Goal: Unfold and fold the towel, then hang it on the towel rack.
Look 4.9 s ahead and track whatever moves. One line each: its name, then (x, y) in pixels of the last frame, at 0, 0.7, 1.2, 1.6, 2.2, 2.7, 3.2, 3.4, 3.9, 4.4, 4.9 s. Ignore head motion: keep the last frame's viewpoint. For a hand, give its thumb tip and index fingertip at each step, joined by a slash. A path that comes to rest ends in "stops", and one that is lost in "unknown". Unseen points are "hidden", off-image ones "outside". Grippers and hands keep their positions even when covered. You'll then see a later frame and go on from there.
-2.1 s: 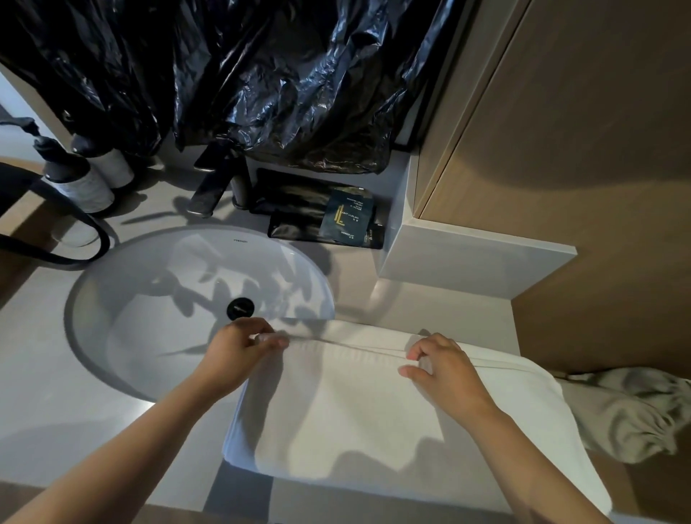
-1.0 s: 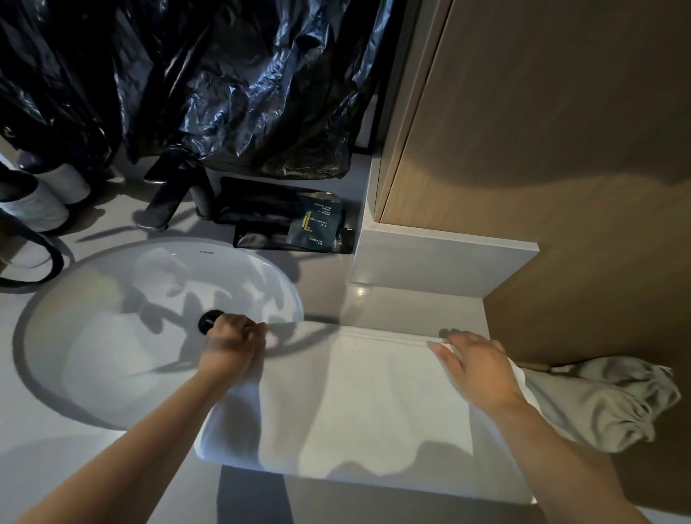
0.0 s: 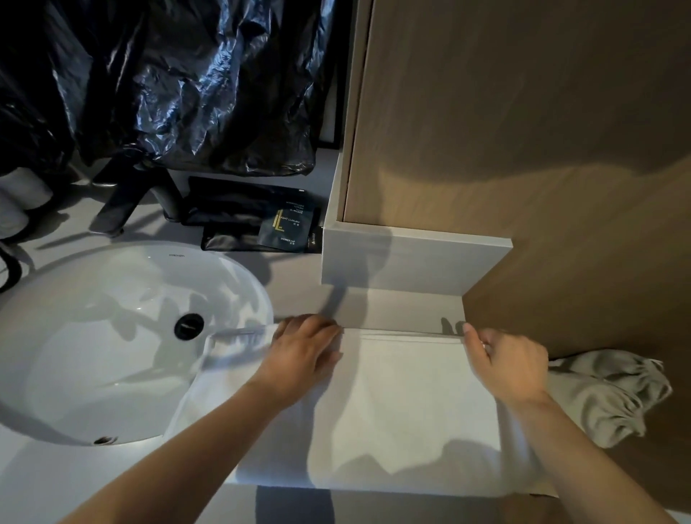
white folded towel: (362, 411) (363, 411) (352, 353) (328, 417) (326, 423) (331, 411) (364, 406) (369, 405) (370, 404) (148, 377) hidden
left hand: (337, 356)/(336, 334) (350, 355)/(346, 328) (319, 353)/(312, 329) (336, 489)/(329, 471) (344, 420)/(339, 409) (410, 342)/(392, 310) (451, 324)/(421, 299) (453, 332)/(425, 317) (453, 253)/(434, 257) unknown
right hand: (468, 326)/(484, 358) (429, 352)/(432, 320) (469, 340)/(484, 328) (451, 490)/(457, 458) (437, 473)/(428, 493) (475, 419)/(469, 441) (491, 415)/(494, 432) (492, 414)/(495, 429) (614, 395)/(610, 388) unknown

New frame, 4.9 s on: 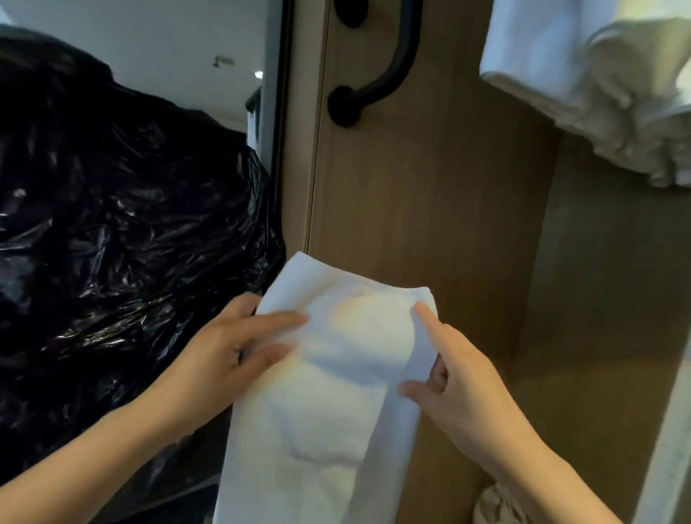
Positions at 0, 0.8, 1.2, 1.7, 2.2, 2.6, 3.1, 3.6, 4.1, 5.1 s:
white folded towel: (324, 432) (366, 173) (400, 80) (382, 100) (399, 104) (403, 102) (422, 117) (374, 106) (380, 101) (420, 98)
left hand: (286, 348)/(308, 318) (334, 31)/outside outside outside outside outside (355, 5)/(371, 38) outside outside outside
right hand: (390, 383)/(412, 294) outside outside outside outside outside outside outside outside outside

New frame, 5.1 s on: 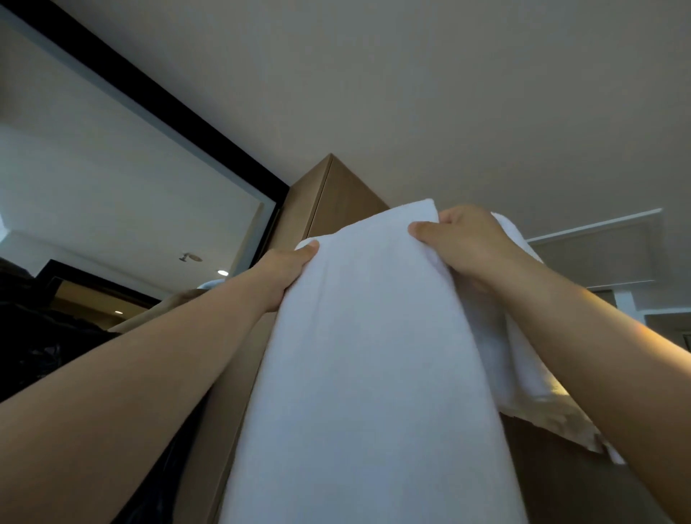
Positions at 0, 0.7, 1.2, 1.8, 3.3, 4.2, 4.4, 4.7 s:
white folded towel: (373, 373) (356, 368) (353, 350) (359, 356) (334, 358) (334, 338) (332, 338) (334, 344)
left hand: (318, 241)/(310, 261) (315, 264)/(309, 294) (327, 230)/(318, 260) (322, 290)/(322, 324) (246, 437)/(264, 430) (248, 444)/(267, 438) (247, 447)/(264, 451) (244, 461)/(203, 487)
right hand: (412, 223)/(427, 248) (420, 213)/(428, 242) (424, 262)/(414, 264) (417, 253)/(416, 267) (356, 483)/(362, 457) (350, 417)/(353, 405) (354, 408)/(350, 407) (348, 409)/(347, 411)

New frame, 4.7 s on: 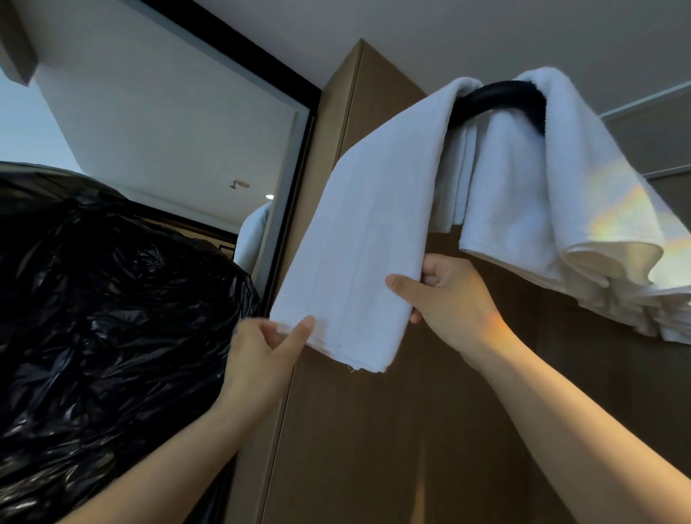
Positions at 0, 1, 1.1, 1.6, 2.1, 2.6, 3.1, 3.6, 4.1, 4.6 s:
white folded towel: (375, 224) (383, 197) (381, 198) (377, 196) (381, 200) (383, 198) (381, 197) (382, 194) (407, 191) (413, 193)
left hand: (310, 317)/(282, 337) (332, 316)/(325, 309) (327, 313)/(324, 302) (320, 305)/(323, 295) (324, 307)/(322, 300) (327, 309)/(322, 302) (326, 309)/(325, 302) (332, 286)/(328, 296) (397, 261)/(396, 277) (430, 272)/(413, 283)
right hand: (390, 275)/(389, 275) (416, 231)/(375, 255) (420, 265)/(402, 263) (454, 223)/(454, 204) (450, 205)/(472, 210) (466, 202)/(522, 197) (438, 185)/(478, 185) (446, 207)/(473, 224) (448, 245)/(485, 269) (456, 255)/(468, 277)

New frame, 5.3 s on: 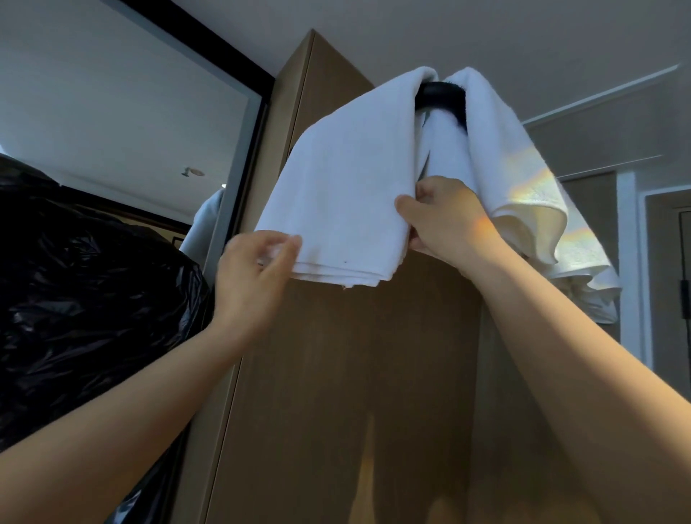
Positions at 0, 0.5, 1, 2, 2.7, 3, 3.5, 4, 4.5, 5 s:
white folded towel: (351, 186) (349, 184) (350, 189) (331, 195) (326, 193) (327, 191) (331, 189) (331, 188) (328, 190) (325, 189)
left hand: (298, 235)/(295, 243) (278, 260)/(293, 245) (300, 210)/(346, 242) (297, 227)/(325, 242) (328, 258)/(324, 260) (329, 245)/(326, 259) (343, 259)/(353, 257) (350, 261)/(361, 255) (303, 247)/(322, 250) (295, 266)/(296, 286)
right hand: (399, 198)/(413, 216) (383, 210)/(407, 172) (376, 229)/(391, 224) (363, 131)/(394, 83) (368, 218)/(382, 239) (369, 237)/(386, 249) (374, 239)/(384, 250) (370, 236)/(374, 266) (368, 240)/(379, 267) (371, 256)/(377, 266)

